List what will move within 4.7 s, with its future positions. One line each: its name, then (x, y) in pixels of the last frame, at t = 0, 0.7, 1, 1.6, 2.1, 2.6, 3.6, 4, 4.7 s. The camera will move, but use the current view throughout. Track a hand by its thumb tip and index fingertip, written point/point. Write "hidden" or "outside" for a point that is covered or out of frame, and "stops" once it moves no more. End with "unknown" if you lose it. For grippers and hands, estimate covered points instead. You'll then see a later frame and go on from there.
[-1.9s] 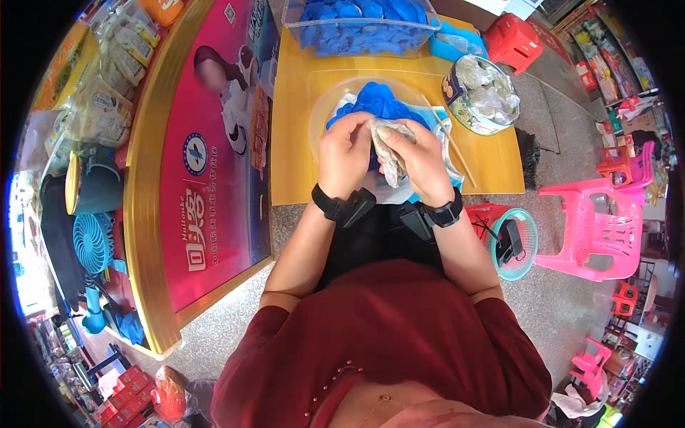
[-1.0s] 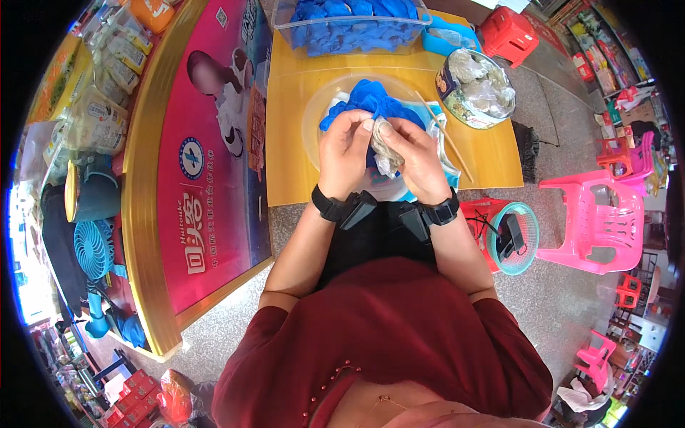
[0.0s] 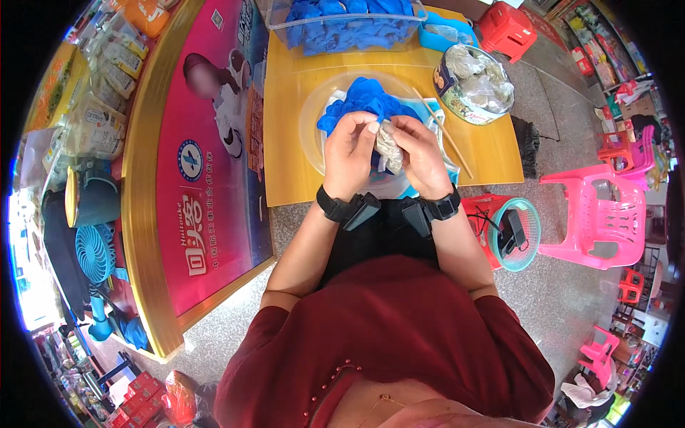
clear plastic packet of beige filling: (389, 148) (378, 141) (378, 141) (398, 129) (391, 144) (389, 148) (378, 152) (381, 151) (402, 139)
small blue fabric pouch: (376, 158) (367, 153) (366, 157) (380, 157) (369, 157) (363, 151) (365, 131) (374, 164) (389, 156)
left hand: (373, 125)/(374, 121) (361, 120)/(362, 114) (367, 122)/(374, 118) (376, 136)/(376, 120) (374, 129)/(376, 117) (369, 126)/(371, 119) (380, 127)/(380, 121) (383, 127)/(383, 121) (386, 133)/(376, 120)
right hand: (389, 126)/(388, 125) (392, 142)/(387, 119) (382, 141)/(387, 135) (394, 133)/(395, 115) (375, 149)/(380, 138) (380, 146)/(378, 136) (379, 138)/(372, 136) (383, 137)/(384, 138) (399, 127)/(399, 128)

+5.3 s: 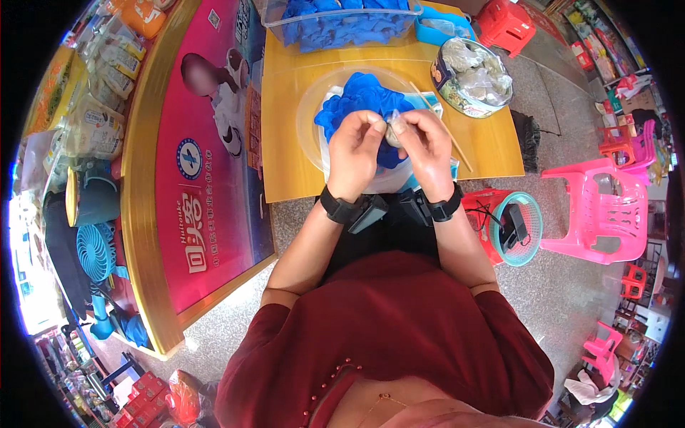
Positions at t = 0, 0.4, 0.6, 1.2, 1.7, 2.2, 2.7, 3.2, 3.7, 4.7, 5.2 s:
clear plastic packet of beige filling: (394, 132) (413, 127) (407, 138) (410, 124) (383, 143) (398, 134) (402, 130) (369, 145) (382, 143) (375, 135) (398, 121)
small blue fabric pouch: (387, 153) (396, 152) (398, 154) (386, 139) (363, 144) (386, 127) (388, 150) (368, 124) (381, 124) (374, 158) (388, 147)
left hand: (382, 126)/(382, 121) (388, 131)/(388, 130) (394, 135)/(393, 134) (378, 125)/(374, 112) (363, 113)/(369, 113) (379, 121)/(392, 122) (376, 117)/(392, 113) (360, 114)/(364, 113) (370, 118)/(381, 118) (355, 109)/(371, 101) (384, 125)/(376, 121)
right hand: (396, 127)/(398, 122) (401, 120)/(406, 114) (404, 123)/(408, 114) (401, 131)/(403, 115) (376, 150)/(373, 136) (377, 134)/(381, 123) (382, 135)/(389, 118) (375, 143)/(368, 138) (374, 141)/(374, 137) (379, 136)/(373, 120) (401, 123)/(395, 113)

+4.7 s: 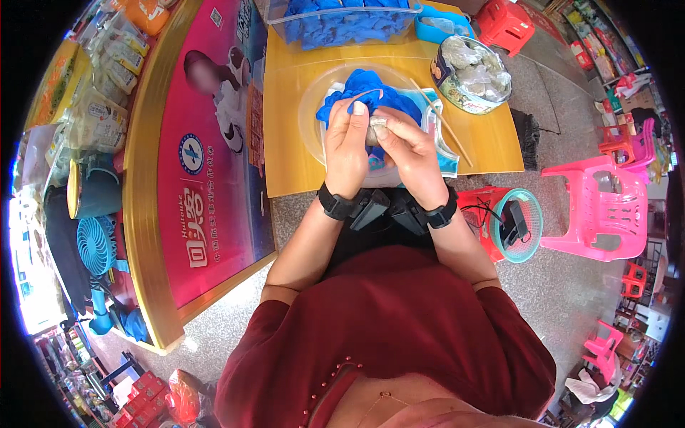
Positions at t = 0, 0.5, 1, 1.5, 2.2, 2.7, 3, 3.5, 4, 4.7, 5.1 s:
clear plastic packet of beige filling: (376, 129) (398, 116) (389, 123) (401, 117) (389, 125) (368, 142) (371, 145) (374, 146) (391, 134) (383, 126) (386, 115)
small blue fabric pouch: (375, 152) (388, 141) (385, 148) (393, 148) (379, 135) (358, 147) (369, 158) (373, 161) (392, 153) (386, 145) (386, 139)
left hand: (356, 104)/(372, 96) (385, 120)/(376, 116) (377, 120)/(372, 107) (391, 125)/(388, 118) (366, 112)/(363, 96) (358, 106)/(364, 106) (369, 112)/(372, 114) (370, 112)/(383, 117) (394, 128)/(393, 109) (381, 118)/(377, 108) (381, 119)/(375, 102)
right hand: (380, 130)/(374, 115) (402, 117)/(395, 108) (391, 124)/(388, 112) (399, 118)/(401, 115) (391, 121)/(385, 110) (375, 134)/(371, 131) (371, 129)/(373, 131) (376, 128)/(373, 127) (399, 121)/(399, 129) (392, 124)/(396, 119) (391, 123)/(394, 112)

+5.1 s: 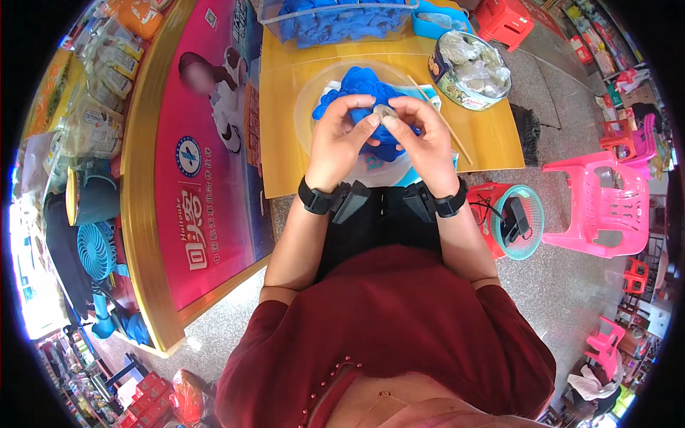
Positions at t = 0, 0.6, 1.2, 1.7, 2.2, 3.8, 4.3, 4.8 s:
clear plastic packet of beige filling: (383, 112) (387, 113) (381, 119) (389, 114) (382, 118) (369, 135) (372, 121) (375, 106)
small blue fabric pouch: (383, 137) (386, 135) (379, 139) (388, 142) (382, 144) (367, 152) (359, 140) (374, 128)
left hand: (378, 117)/(372, 99) (376, 122)/(372, 105) (371, 120)/(365, 95) (383, 122)/(369, 97) (373, 120)/(369, 102) (365, 107)/(367, 106) (352, 105)/(365, 103) (360, 106)/(353, 91)
right hand: (388, 121)/(391, 109) (398, 115)/(387, 112) (389, 122)/(385, 116) (391, 116)/(393, 116) (385, 119)/(387, 118) (370, 138)/(374, 132) (363, 146)/(363, 127) (381, 127)/(389, 107)

